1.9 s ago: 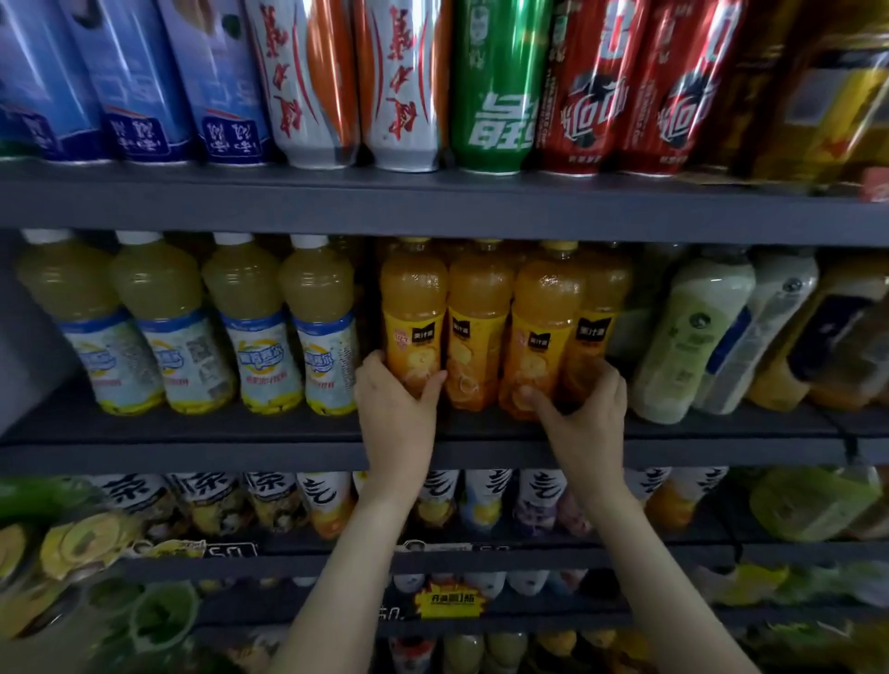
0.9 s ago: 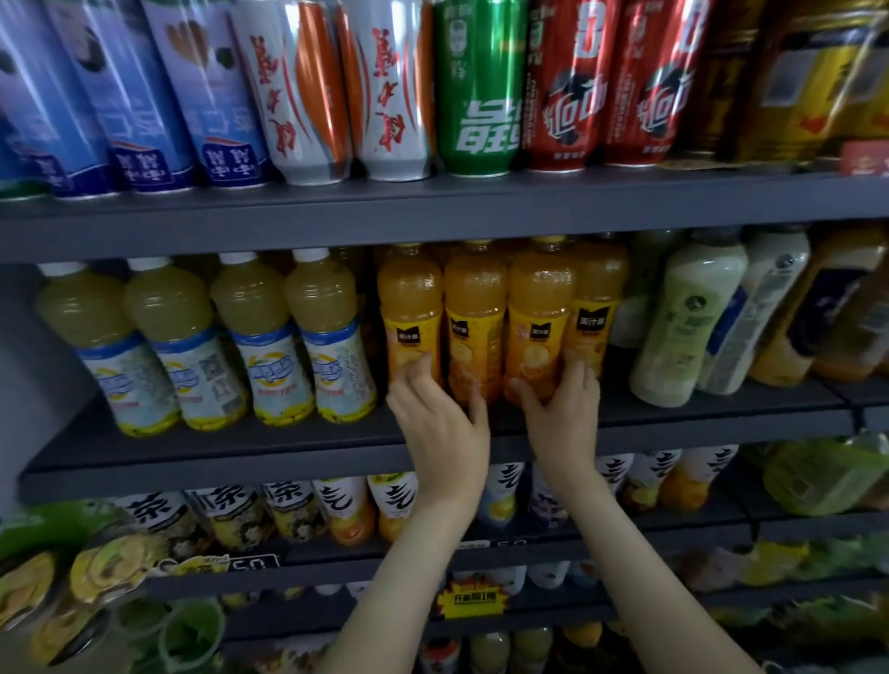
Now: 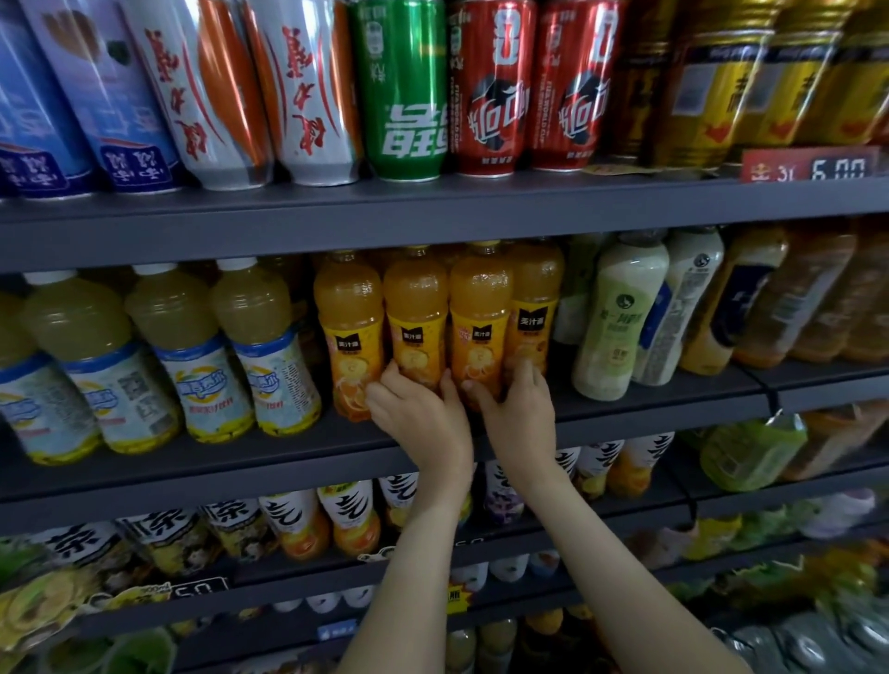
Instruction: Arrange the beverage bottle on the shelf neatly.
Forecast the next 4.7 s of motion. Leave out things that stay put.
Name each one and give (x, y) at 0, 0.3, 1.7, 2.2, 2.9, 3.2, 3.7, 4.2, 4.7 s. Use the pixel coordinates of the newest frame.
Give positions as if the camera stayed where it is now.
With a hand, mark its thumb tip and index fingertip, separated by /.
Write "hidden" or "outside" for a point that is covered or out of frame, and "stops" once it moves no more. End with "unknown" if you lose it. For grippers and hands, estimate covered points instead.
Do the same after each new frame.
amber jasmine honey tea bottle: hidden outside outside outside outside outside outside outside (884, 285)
left hand: (452, 381)/(400, 368) (508, 379)/(468, 359) (646, 329)/(594, 321) (640, 327)/(594, 317) (638, 339)/(588, 314) (744, 359)/(720, 332) (832, 313)/(758, 297) (816, 322)/(761, 298) (818, 320)/(759, 289)
right hand: (468, 380)/(501, 368) (584, 381)/(604, 359) (651, 343)/(684, 315) (662, 329)/(684, 297) (670, 328)/(685, 289) (776, 346)/(789, 322) (868, 333)/outside (882, 329)/outside (883, 321)/(885, 297)

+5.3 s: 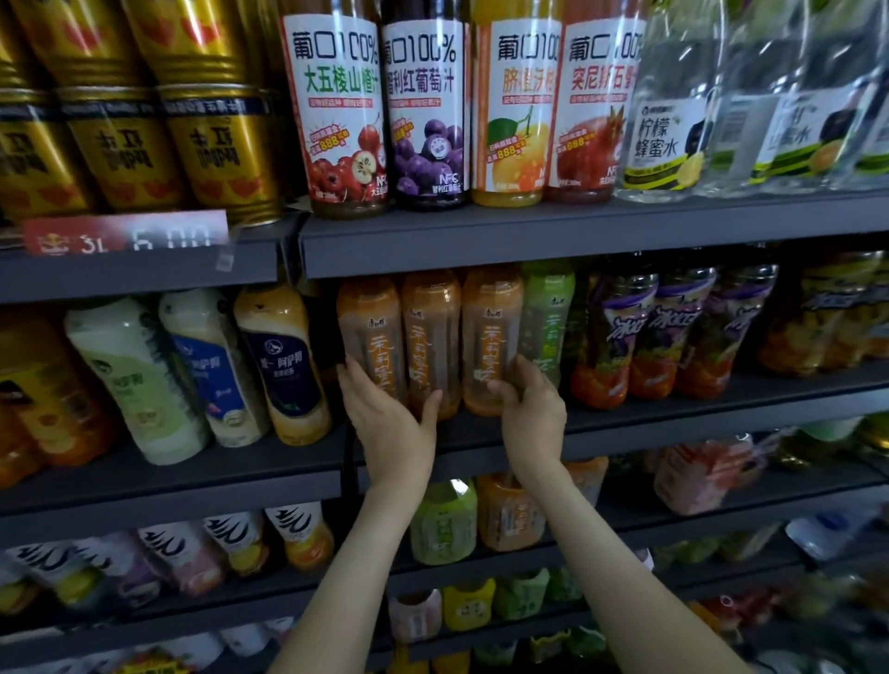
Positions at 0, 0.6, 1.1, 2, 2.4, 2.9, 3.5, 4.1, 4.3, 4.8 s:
amber jasmine honey tea bottle: (372, 345) (379, 362) (379, 362) (379, 362) (379, 362) (379, 362) hidden hidden hidden hidden
clear lemon honey water bottle: (672, 104) (672, 104) (672, 104) (666, 80) (698, 67) (684, 76) stops
clear lemon honey water bottle: (750, 104) (750, 104) (750, 104) (787, 61) (822, 49) (800, 50) (765, 70) (734, 76) stops
left hand: (441, 390)/(347, 353) (544, 420)/(531, 365) (738, 202)/(701, 157) (712, 135)/(642, 87) (745, 151)/(735, 85) (767, 143)/(767, 62) (827, 46)/outside (886, 40)/outside outside/(816, 33) (876, 102)/(865, 10)
right hand: (498, 379)/(519, 354) (573, 399)/(577, 385) (787, 233)/(816, 197) (725, 179)/(775, 116) (758, 174)/(827, 106) (766, 169)/(870, 87) (776, 166)/(869, 75) (793, 167)/(870, 67) (860, 144)/outside (861, 167)/outside

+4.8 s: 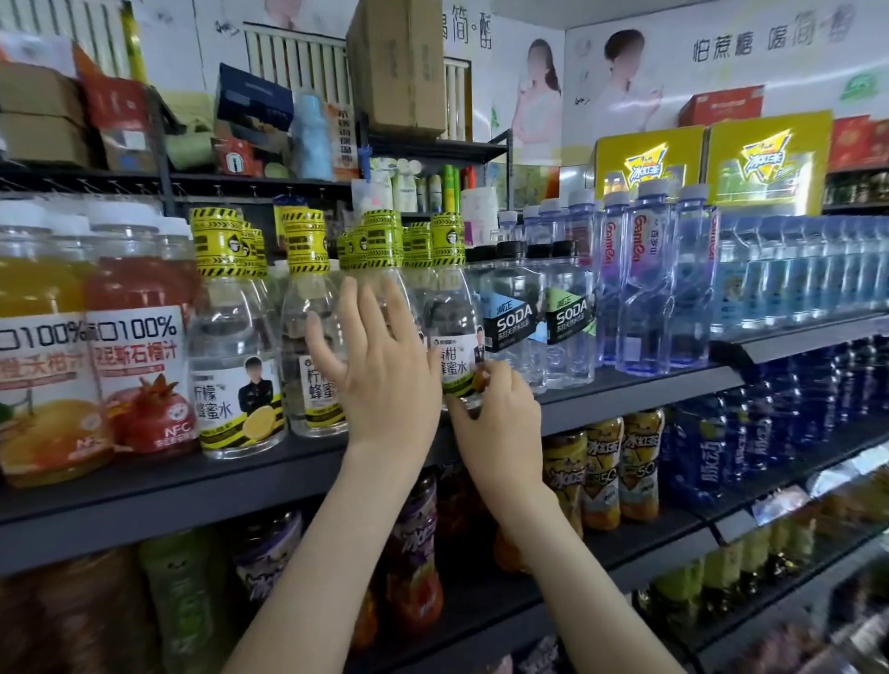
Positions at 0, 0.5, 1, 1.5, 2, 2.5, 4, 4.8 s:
left hand: (431, 346)/(380, 288) (585, 378)/(569, 328) (584, 379)/(577, 318) (590, 372)/(587, 325) (662, 537)/(657, 499) (817, 556)/(792, 524) outside outside
right hand: (452, 392)/(475, 368) (641, 375)/(675, 344) (642, 351)/(667, 323) (653, 362)/(673, 331) (690, 523)/(688, 499) (842, 556)/(831, 544) outside outside

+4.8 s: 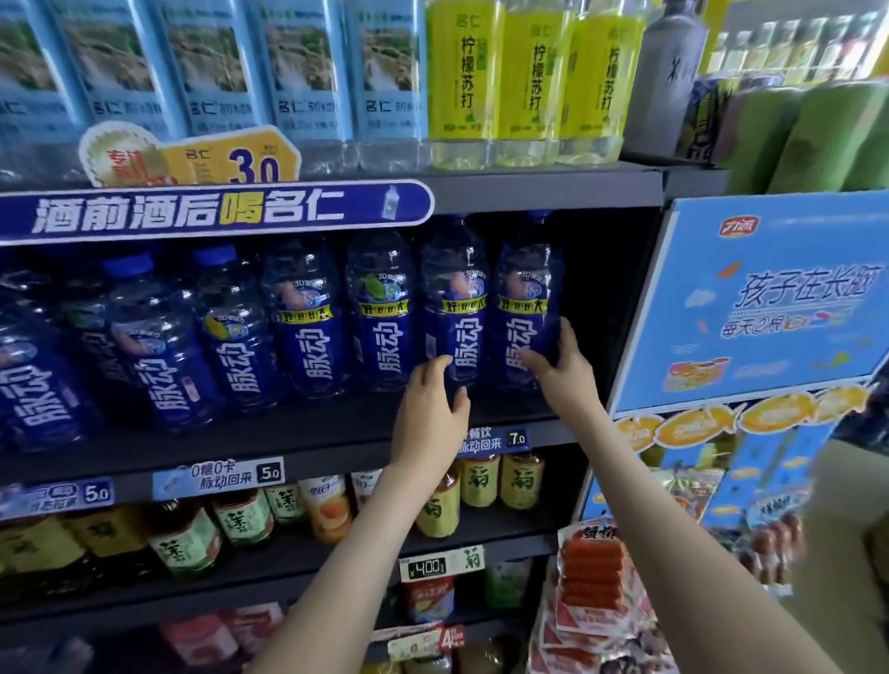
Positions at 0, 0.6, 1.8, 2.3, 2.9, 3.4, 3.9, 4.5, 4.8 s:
large blue sports drink bottle: (526, 306) (520, 331) (520, 331) hidden hidden hidden hidden hidden hidden
small jasmine tea bottle: (181, 538) (181, 538) (181, 538) (181, 538) (196, 519) (176, 517) stops
left hand: (460, 380)/(447, 349) (389, 534)/(343, 512) (372, 516)/(305, 498) (183, 578)/(157, 579) (139, 577)/(107, 540) (174, 559)/(156, 534) (193, 537)/(173, 509) (17, 566)/outside (21, 560)/outside
right hand: (524, 348)/(562, 314) (424, 537)/(459, 509) (383, 544)/(400, 504) (237, 609)/(259, 555) (171, 567)/(225, 536) (206, 554)/(240, 532) (242, 536)/(263, 506) (45, 563)/(117, 530) (59, 552)/(126, 532)

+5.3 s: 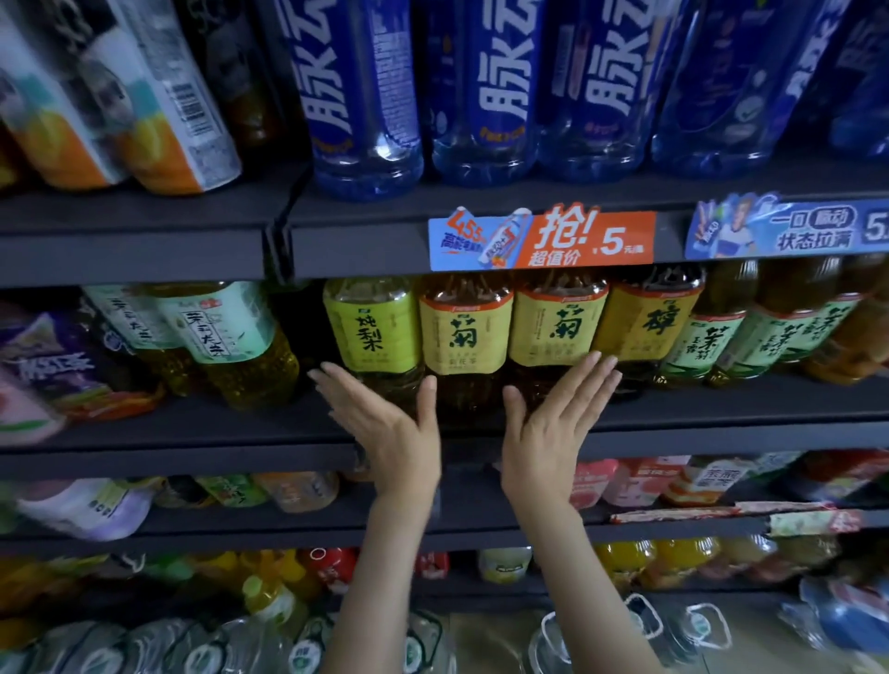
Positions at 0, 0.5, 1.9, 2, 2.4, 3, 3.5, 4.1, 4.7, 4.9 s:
large pink peach drink bottle: hidden outside outside outside outside outside (18, 354) (31, 358) (80, 374) (80, 374)
large purple-label iced tea bottle: (69, 364) (69, 364) (69, 364) (69, 364) (64, 351) (12, 355) (56, 358) (59, 360) outside hidden
left hand: (431, 370)/(329, 357) (427, 387)/(346, 364) (117, 394)/outside (55, 402)/outside (19, 423)/outside outside (10, 421)/outside outside outside outside
right hand: (514, 378)/(601, 356) (448, 389)/(485, 337) (204, 380)/(273, 346) (141, 405)/(202, 358) (12, 418)/(45, 361) outside/(21, 370) (51, 408)/(112, 376) (60, 402)/(137, 375) outside outside

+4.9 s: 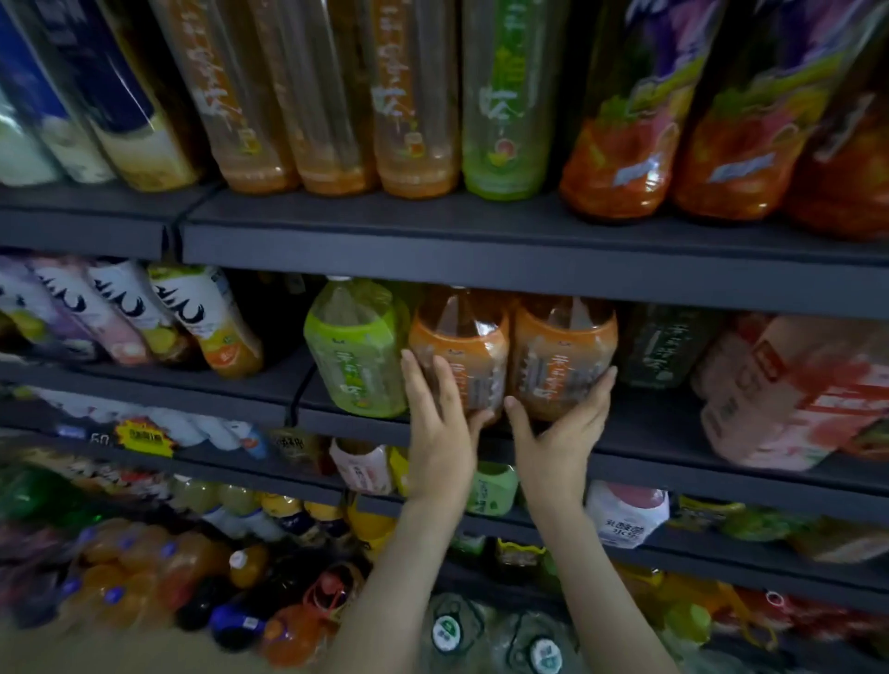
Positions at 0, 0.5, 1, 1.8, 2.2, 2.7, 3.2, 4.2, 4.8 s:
left hand: (490, 406)/(424, 350) (471, 406)/(415, 353) (414, 389)/(325, 348) (282, 457)/(228, 412) (331, 487)/(307, 441) (349, 481)/(315, 441) (429, 519)/(422, 477) (624, 527)/(594, 496) (654, 568)/(615, 534)
right hand: (507, 398)/(611, 365) (492, 417)/(577, 385) (437, 438)/(461, 381) (290, 498)/(304, 437) (348, 525)/(363, 483) (358, 521)/(361, 476) (448, 536)/(467, 490) (650, 529)/(656, 506) (672, 581)/(712, 560)

